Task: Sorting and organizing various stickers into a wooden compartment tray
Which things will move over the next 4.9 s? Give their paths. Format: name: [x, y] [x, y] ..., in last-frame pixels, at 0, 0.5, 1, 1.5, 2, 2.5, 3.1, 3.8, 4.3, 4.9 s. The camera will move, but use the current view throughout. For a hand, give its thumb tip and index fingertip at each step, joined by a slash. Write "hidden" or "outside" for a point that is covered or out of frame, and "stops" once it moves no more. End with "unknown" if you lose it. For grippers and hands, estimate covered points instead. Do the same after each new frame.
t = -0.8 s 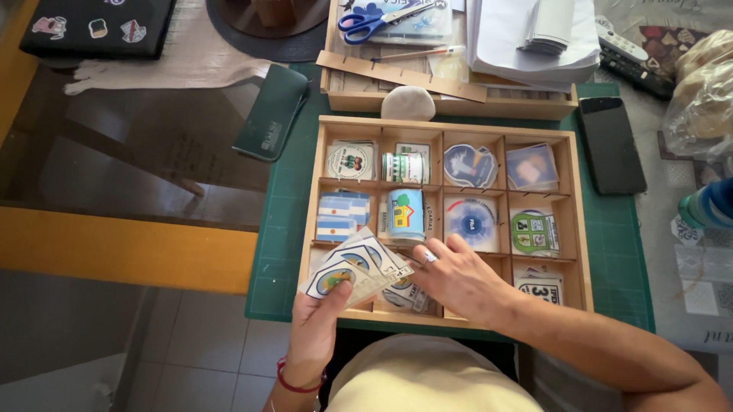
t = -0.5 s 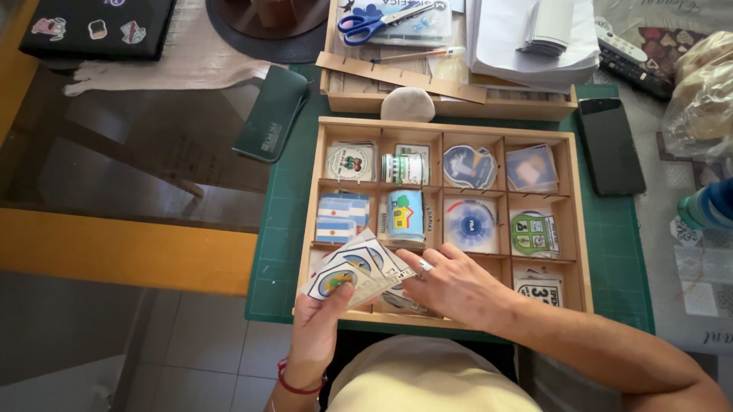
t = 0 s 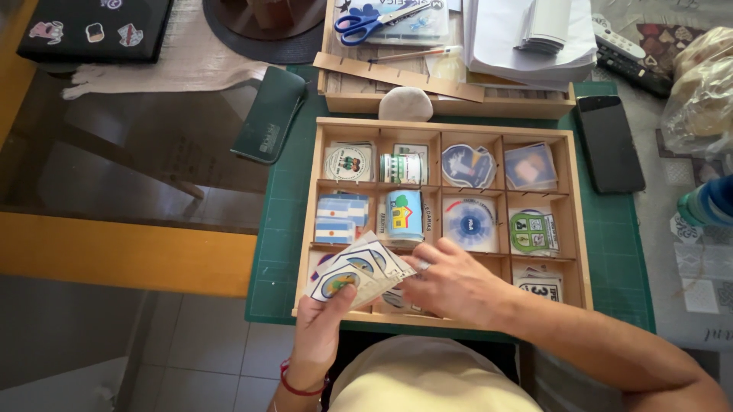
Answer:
white sticker with round blue-yellow emblem: hidden [387, 261] [406, 244] [400, 270] [402, 279] [398, 279] [398, 279] [398, 279] hidden hidden
white sticker with round blue-yellow emblem: hidden hidden hidden hidden hidden [332, 267] [354, 265] [407, 256] [393, 272] [393, 272]
bunch of white round-emblem stickers: [355, 275] [359, 276] [360, 282] [313, 274] [311, 278] [323, 286] [335, 288] [321, 289] [347, 290] [408, 270]
left hand: [351, 286]/[359, 263] [360, 288]/[365, 263] [368, 293]/[373, 267] [315, 281]/[311, 254] [314, 285]/[307, 260] [329, 288]/[326, 274] [349, 286]/[345, 273] [322, 291]/[327, 273] [354, 293]/[342, 264] [323, 274]/[312, 247]
right hand: [411, 295]/[409, 291] [426, 274]/[404, 267] [437, 245]/[430, 242] [427, 258]/[418, 256] [419, 265]/[408, 252] [413, 278]/[420, 272] [403, 284]/[403, 273] [435, 251]/[426, 250] [420, 259]/[412, 247] [428, 255]/[414, 251]

